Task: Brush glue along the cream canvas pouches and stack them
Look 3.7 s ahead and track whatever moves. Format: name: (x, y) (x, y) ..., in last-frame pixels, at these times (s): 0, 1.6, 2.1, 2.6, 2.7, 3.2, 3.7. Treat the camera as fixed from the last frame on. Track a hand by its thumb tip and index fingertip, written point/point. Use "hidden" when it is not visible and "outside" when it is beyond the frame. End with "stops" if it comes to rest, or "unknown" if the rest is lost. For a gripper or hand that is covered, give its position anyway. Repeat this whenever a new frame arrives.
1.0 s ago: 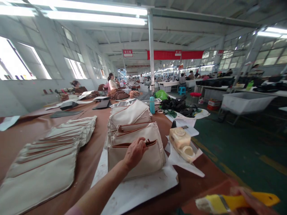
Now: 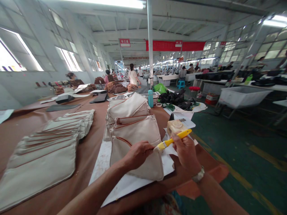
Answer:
yellow glue brush: (173, 140) (265, 177) (230, 174) (207, 172) (204, 173) (188, 162) (181, 163)
cream canvas pouch: (137, 160) (154, 186) (119, 207) outside outside outside outside
left hand: (152, 151)/(154, 155) (142, 146)/(151, 146) unknown
right hand: (174, 133)/(174, 141) (269, 167)/(263, 171) unknown

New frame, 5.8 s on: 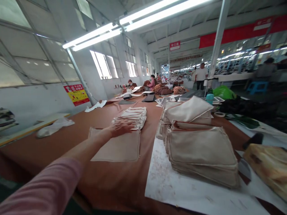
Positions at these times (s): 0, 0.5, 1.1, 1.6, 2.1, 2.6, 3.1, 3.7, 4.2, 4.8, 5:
cream canvas pouch: (116, 145) (124, 145) stops
cream canvas pouch: (201, 148) (201, 143) (197, 141) (211, 159) (243, 208) outside outside outside outside outside outside
left hand: (132, 130)/(132, 128) (191, 137)/(192, 135) (213, 130)/(208, 129) (228, 146)/(225, 151) (259, 185)/(257, 185) (258, 203)/(257, 201) outside outside unknown

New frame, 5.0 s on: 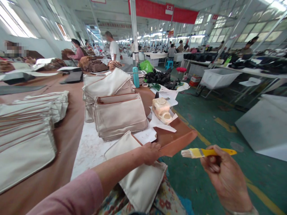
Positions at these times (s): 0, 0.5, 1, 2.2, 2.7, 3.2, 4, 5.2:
yellow glue brush: (208, 153) (215, 155) (186, 154) hidden hidden (169, 143) (156, 136) (147, 151)
cream canvas pouch: (137, 171) (138, 172) (117, 174) (124, 133) (91, 164) (97, 167) (105, 172) (101, 172)
left hand: (156, 164)/(159, 157) (154, 165)/(154, 163) (136, 187)/(135, 183) (132, 118)/(125, 119) (90, 125)/(100, 136) unknown
right hand: (215, 146)/(212, 151) (221, 150)/(219, 154) (190, 144)/(190, 149) unknown

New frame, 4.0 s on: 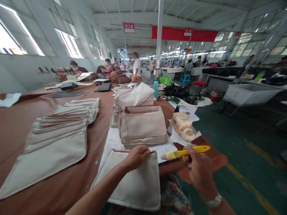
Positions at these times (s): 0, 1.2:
yellow glue brush: (186, 152) (186, 167)
left hand: (150, 152)/(148, 158) (158, 171)/(156, 175)
right hand: (187, 146)/(184, 151) (184, 167)/(182, 172)

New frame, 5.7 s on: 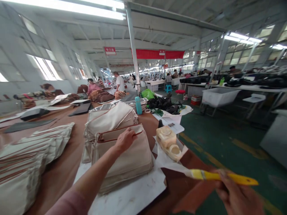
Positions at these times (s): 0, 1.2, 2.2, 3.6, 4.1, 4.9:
yellow glue brush: hidden (189, 157) (183, 180) (223, 196) (199, 194) (198, 204)
cream canvas pouch: (123, 152) (124, 209) outside outside outside outside
left hand: (136, 137)/(135, 139) (133, 181)/(135, 178) outside (114, 171)/(107, 179) (125, 184)/(122, 187) (127, 183)/(126, 189)

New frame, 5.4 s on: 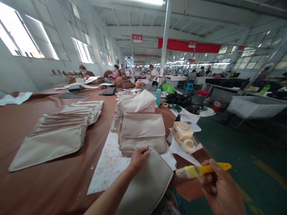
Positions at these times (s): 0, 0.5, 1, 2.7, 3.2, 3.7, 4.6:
yellow glue brush: (203, 170) (193, 147) (210, 153) hidden hidden hidden (202, 154)
cream canvas pouch: (146, 182) (156, 193) (155, 199) (58, 142) stops
cream canvas pouch: (143, 125) (143, 125) (143, 125) (143, 125) (145, 126) (151, 150) (156, 192)
left hand: (149, 152)/(150, 156) (166, 165)/(166, 172) (168, 177)/(168, 182) (102, 117)/(103, 114) (153, 115)/(149, 114) (165, 133)/(162, 136) (173, 171)/(173, 176)
right hand: (209, 161)/(207, 167) (196, 141)/(195, 149) (211, 145)/(207, 151) unknown

